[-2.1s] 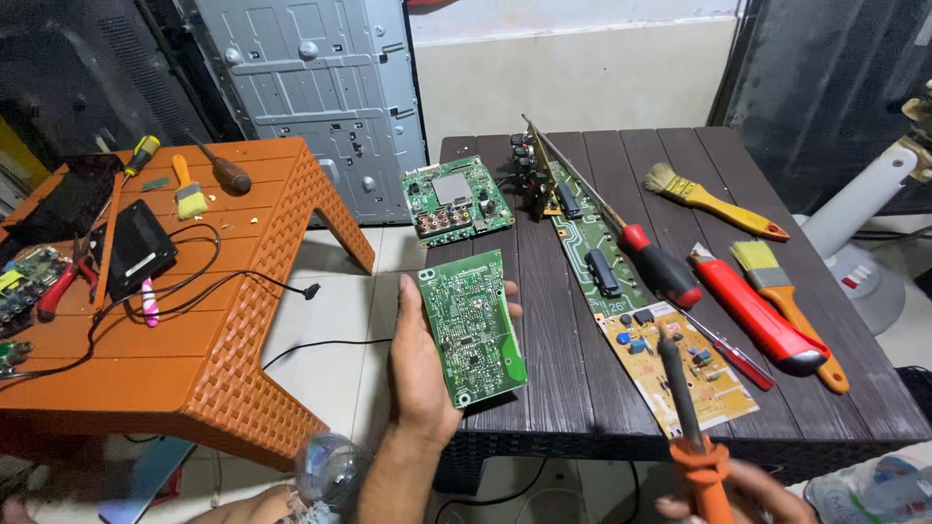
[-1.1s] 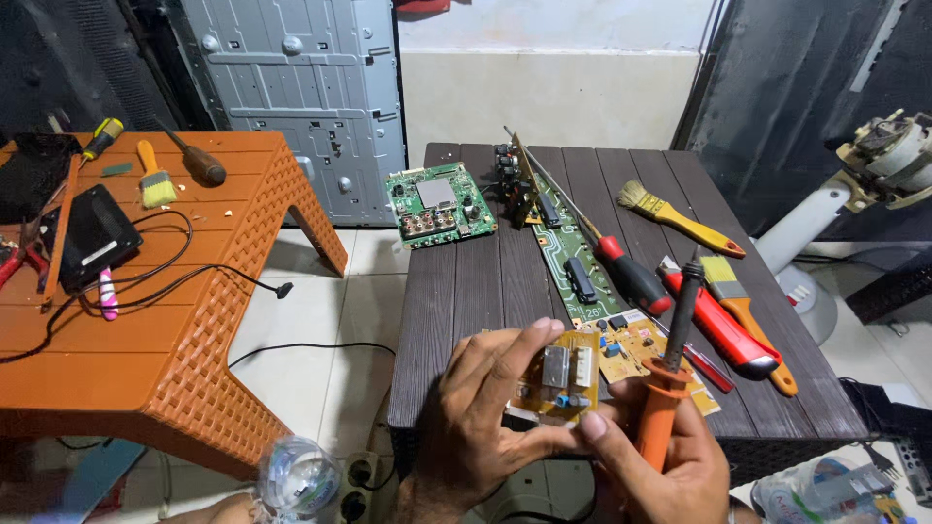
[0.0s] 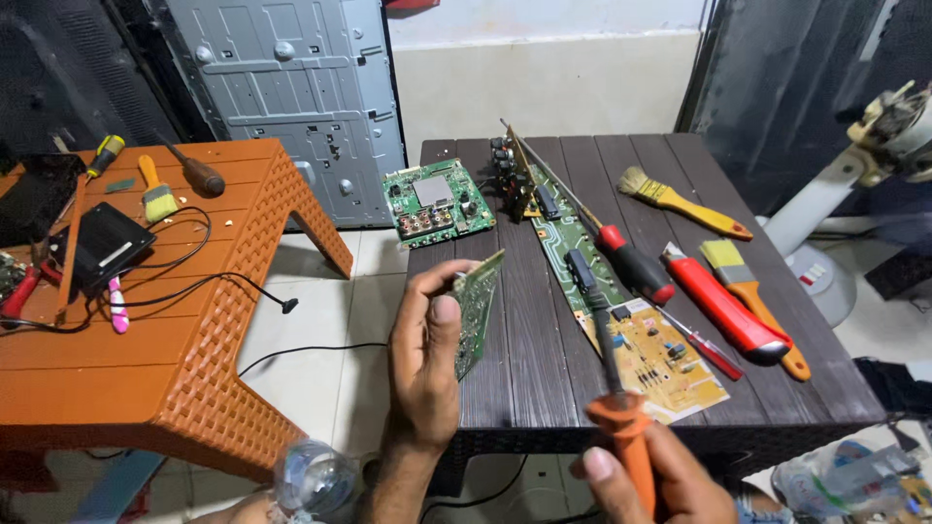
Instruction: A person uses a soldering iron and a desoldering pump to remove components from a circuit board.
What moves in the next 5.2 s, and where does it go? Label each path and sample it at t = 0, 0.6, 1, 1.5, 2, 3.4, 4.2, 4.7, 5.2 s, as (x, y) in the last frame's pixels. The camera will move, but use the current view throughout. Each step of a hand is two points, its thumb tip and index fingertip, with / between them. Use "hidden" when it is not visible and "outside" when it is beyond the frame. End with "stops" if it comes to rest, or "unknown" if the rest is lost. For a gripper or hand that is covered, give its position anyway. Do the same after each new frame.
small green circuit board with tan component side: (476, 313) (477, 301) (488, 297) (517, 290) (505, 310) (525, 314) (527, 316) (535, 310) (539, 308)
orange-handled soldering iron: (619, 413) (535, 404) (579, 377) (599, 394) (583, 403) (582, 412) (575, 413) hidden hidden
left hand: (448, 305)/(471, 267) (449, 274)/(464, 251) (468, 265)/(482, 246) (502, 274)/(513, 246) (472, 269)/(497, 238) (503, 304)/(514, 268) (502, 308)/(520, 276) (512, 316)/(529, 276) (518, 317)/(535, 279)
right hand: (595, 450)/(595, 407) (536, 442)/(539, 409) (580, 440)/(597, 394) (596, 453)/(594, 405) (591, 456)/(576, 420) (587, 472)/(573, 431) (581, 480)/(586, 420) unknown

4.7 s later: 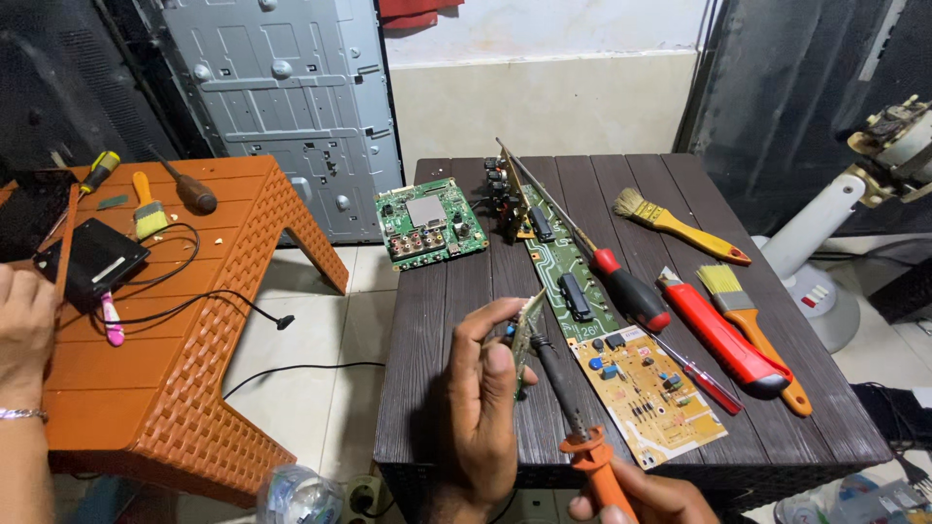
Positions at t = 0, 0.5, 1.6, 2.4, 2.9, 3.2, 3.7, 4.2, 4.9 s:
left hand: (497, 354)/(517, 309) (503, 354)/(523, 311) (505, 354)/(530, 311) stops

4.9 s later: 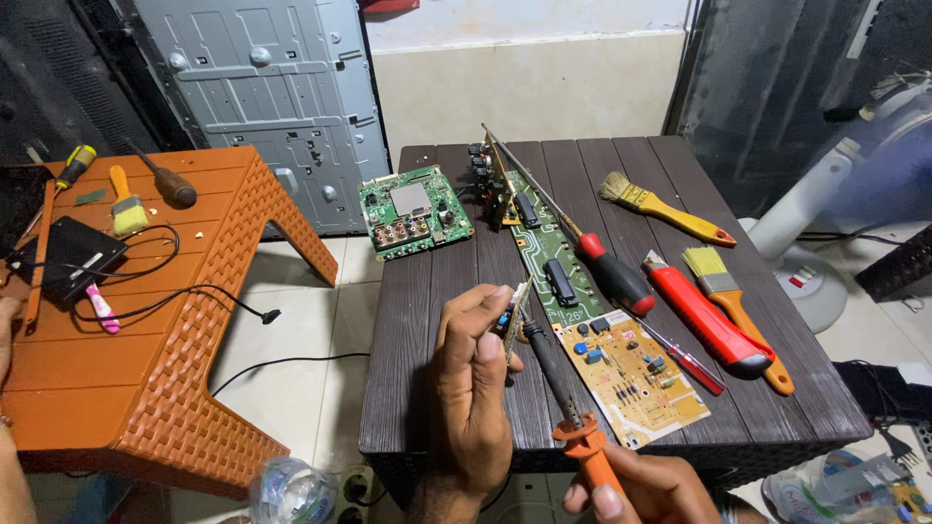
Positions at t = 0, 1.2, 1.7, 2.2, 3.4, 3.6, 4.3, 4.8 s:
small green circuit board with tan component side: (513, 329) (513, 329) (518, 329) (518, 329) (521, 350) (520, 350) (498, 356) (494, 346)
orange-handled soldering iron: (580, 435) (588, 431) (589, 431) (589, 433) (586, 435) (583, 437) (592, 434) (557, 421)
left hand: (483, 342)/(511, 301) (488, 344)/(513, 298) (493, 346)/(519, 298) (493, 344)/(519, 297) (497, 352)/(521, 306) (495, 353)/(520, 306) (454, 335)/(481, 294) (451, 323)/(479, 289)
right hand: (600, 498)/(596, 436) (605, 495)/(608, 438) (605, 493)/(595, 449) (609, 492)/(596, 441) (608, 494)/(611, 457) (601, 493)/(608, 456) (602, 519)/(619, 447) (575, 497)/(581, 431)

